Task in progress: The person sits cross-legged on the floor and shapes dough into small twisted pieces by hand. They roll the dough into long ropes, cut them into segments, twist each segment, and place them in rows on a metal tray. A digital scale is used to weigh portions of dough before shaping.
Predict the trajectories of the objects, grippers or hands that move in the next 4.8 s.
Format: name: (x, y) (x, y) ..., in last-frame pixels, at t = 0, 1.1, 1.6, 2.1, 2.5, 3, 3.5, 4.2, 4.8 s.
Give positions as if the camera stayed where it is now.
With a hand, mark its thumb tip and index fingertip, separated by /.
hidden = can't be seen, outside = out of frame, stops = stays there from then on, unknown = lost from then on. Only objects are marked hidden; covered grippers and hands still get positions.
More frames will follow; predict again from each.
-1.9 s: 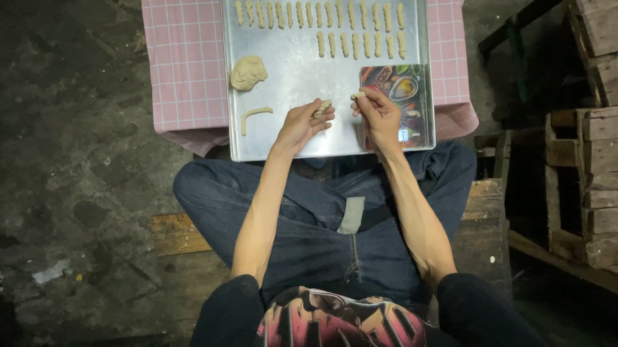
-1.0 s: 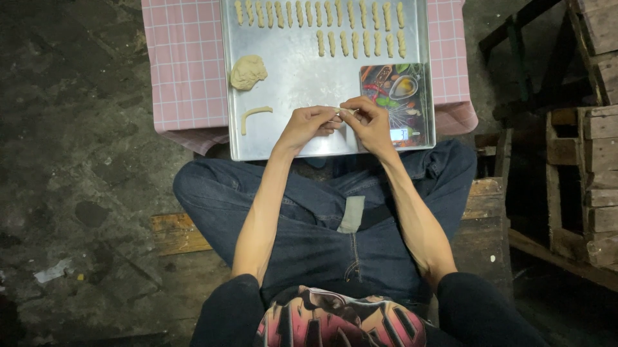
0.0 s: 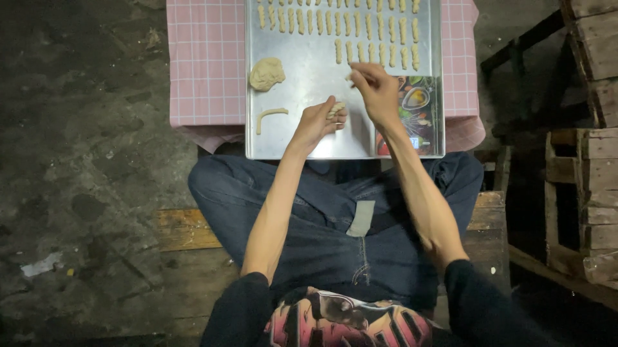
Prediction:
short twisted dough piece: (335, 110) hidden (345, 113) (349, 109) (347, 107) (340, 110) (334, 94) (324, 47) (323, 45)
left hand: (335, 97)/(345, 106) (341, 105)/(342, 106) (357, 118)/(347, 110) (347, 110)/(349, 97) (345, 100)/(346, 103) (338, 97)/(337, 110) (332, 81)/(331, 82) (321, 32)/(315, 38) (318, 26)/(320, 37)
right hand: (352, 72)/(349, 65) (309, 66)/(310, 57) (356, 106)/(347, 111) (362, 108)/(356, 108) (361, 107)/(356, 104) (350, 113)/(350, 105) (335, 100)/(341, 89) (326, 50)/(326, 53) (325, 51)/(333, 53)

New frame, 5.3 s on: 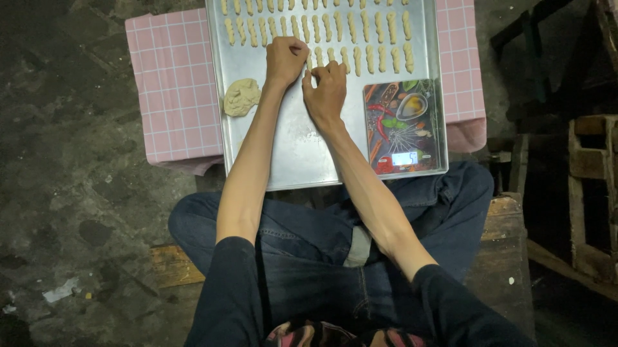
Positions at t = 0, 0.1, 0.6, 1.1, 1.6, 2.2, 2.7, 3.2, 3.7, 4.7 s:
thin dough rope: (247, 137) (247, 137) (247, 137) (247, 140) (286, 132) (396, 119) (396, 118) (412, 109) (411, 110) (379, 121)
left hand: (302, 50)/(309, 56) (302, 51)/(309, 59) (275, 59)/(279, 56) (241, 153)/(233, 143) (270, 150)/(273, 142) (376, 131)/(382, 118) (377, 129)/(380, 115) (415, 121)/(415, 116) (413, 123)/(412, 119) (367, 134)/(367, 130)
right hand: (310, 71)/(313, 78) (310, 71)/(314, 76) (314, 98)/(320, 98) (250, 148)/(252, 145) (300, 144)/(294, 137) (429, 136)/(425, 127) (424, 135)/(428, 126) (421, 131)/(422, 124) (421, 129)/(423, 114) (405, 137)/(403, 127)

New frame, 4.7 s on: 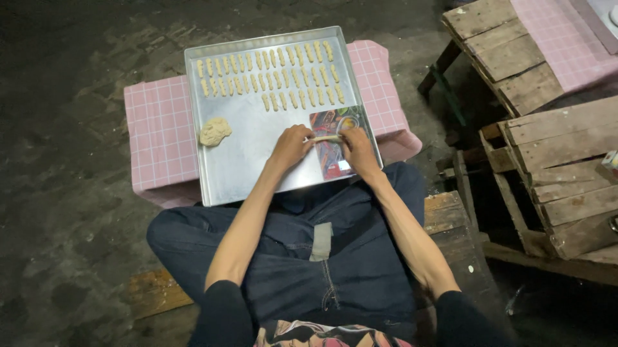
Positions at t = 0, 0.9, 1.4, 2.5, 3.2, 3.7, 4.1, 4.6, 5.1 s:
thin dough rope: (325, 139) (268, 164) hidden (269, 143) (267, 165) (275, 160) (287, 140) (287, 138) (288, 144)
left hand: (313, 143)/(313, 140) (233, 141)/(228, 135) (228, 139)/(223, 133) (227, 142)/(223, 138) (253, 164)/(250, 156) (260, 170)/(260, 168) (269, 137)/(267, 132) (267, 133)/(268, 124) (273, 134)/(273, 129)
right hand: (343, 143)/(338, 134) (266, 179)/(277, 160) (234, 139)/(242, 111) (234, 153)/(244, 128) (270, 166)/(267, 141) (288, 153)/(290, 153) (300, 140)/(303, 135) (303, 135)/(298, 129) (299, 135)/(298, 131)

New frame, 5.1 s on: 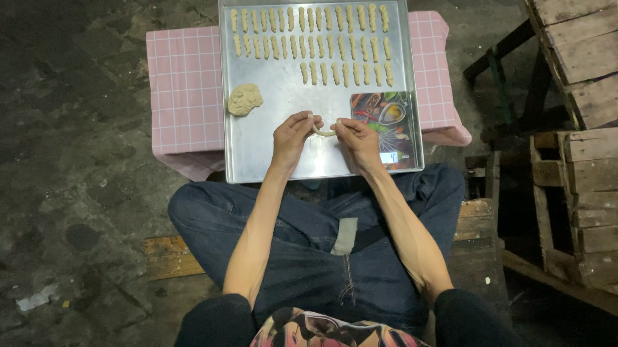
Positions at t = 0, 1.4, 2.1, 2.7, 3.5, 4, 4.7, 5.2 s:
left hand: (312, 120)/(312, 113) (327, 134)/(325, 126) (332, 137)/(334, 134) (319, 128)/(317, 121) (319, 126)/(319, 117) (327, 133)/(325, 124) (326, 133)/(323, 119) (318, 125)/(316, 116)
right hand: (339, 124)/(338, 119) (331, 129)/(331, 122) (337, 127)/(337, 124) (331, 134)/(332, 124) (333, 133)/(335, 124) (340, 126)/(340, 121) (342, 126)/(340, 120) (337, 130)/(338, 122)

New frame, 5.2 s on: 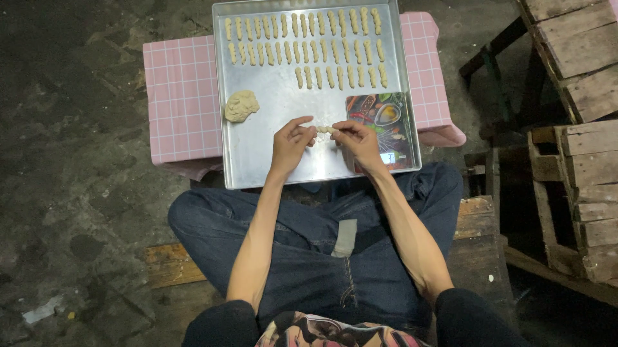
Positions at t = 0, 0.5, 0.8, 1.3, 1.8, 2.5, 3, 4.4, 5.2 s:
thin dough rope: (324, 129) (324, 130) (324, 132) (323, 142) (323, 151) (318, 140) hidden (319, 138) (322, 132)
left hand: (314, 128)/(312, 120) (313, 128)/(317, 136) (314, 131)/(319, 129) (323, 138)/(327, 146) (329, 140)/(333, 152) (318, 131)/(327, 138) (308, 127)/(319, 136) (320, 139)/(323, 135) (320, 138)/(315, 129)
right hand: (333, 133)/(334, 125) (333, 133)/(332, 125) (330, 134)/(329, 125) (327, 142)/(325, 135) (332, 142)/(328, 137) (337, 111)/(336, 105) (239, 99)/(236, 99) (325, 142)/(323, 133) (327, 138)/(331, 121)

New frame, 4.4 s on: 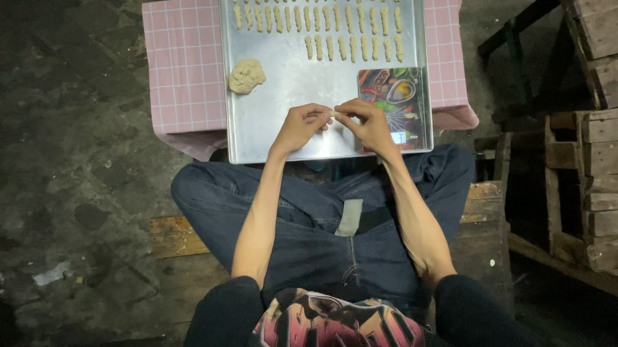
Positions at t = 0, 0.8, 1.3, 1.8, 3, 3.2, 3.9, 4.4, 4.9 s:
thin dough rope: (329, 115) (332, 108) (327, 105) (299, 59) (300, 45) stops
left hand: (330, 115)/(333, 112) (330, 114)/(325, 104) (322, 107)/(320, 97) (293, 50)/(299, 51) (300, 34)/(295, 39) (296, 35)/(293, 42) (303, 42)/(293, 40) (297, 60)/(293, 52) (225, 79)/(219, 74)
right hand: (335, 119)/(334, 109) (337, 115)/(343, 96) (329, 112)/(333, 103) (299, 66)/(301, 65) (298, 49)/(301, 52) (300, 50)/(301, 56) (322, 60)/(324, 57) (334, 73)/(337, 72) (291, 88)/(287, 62)

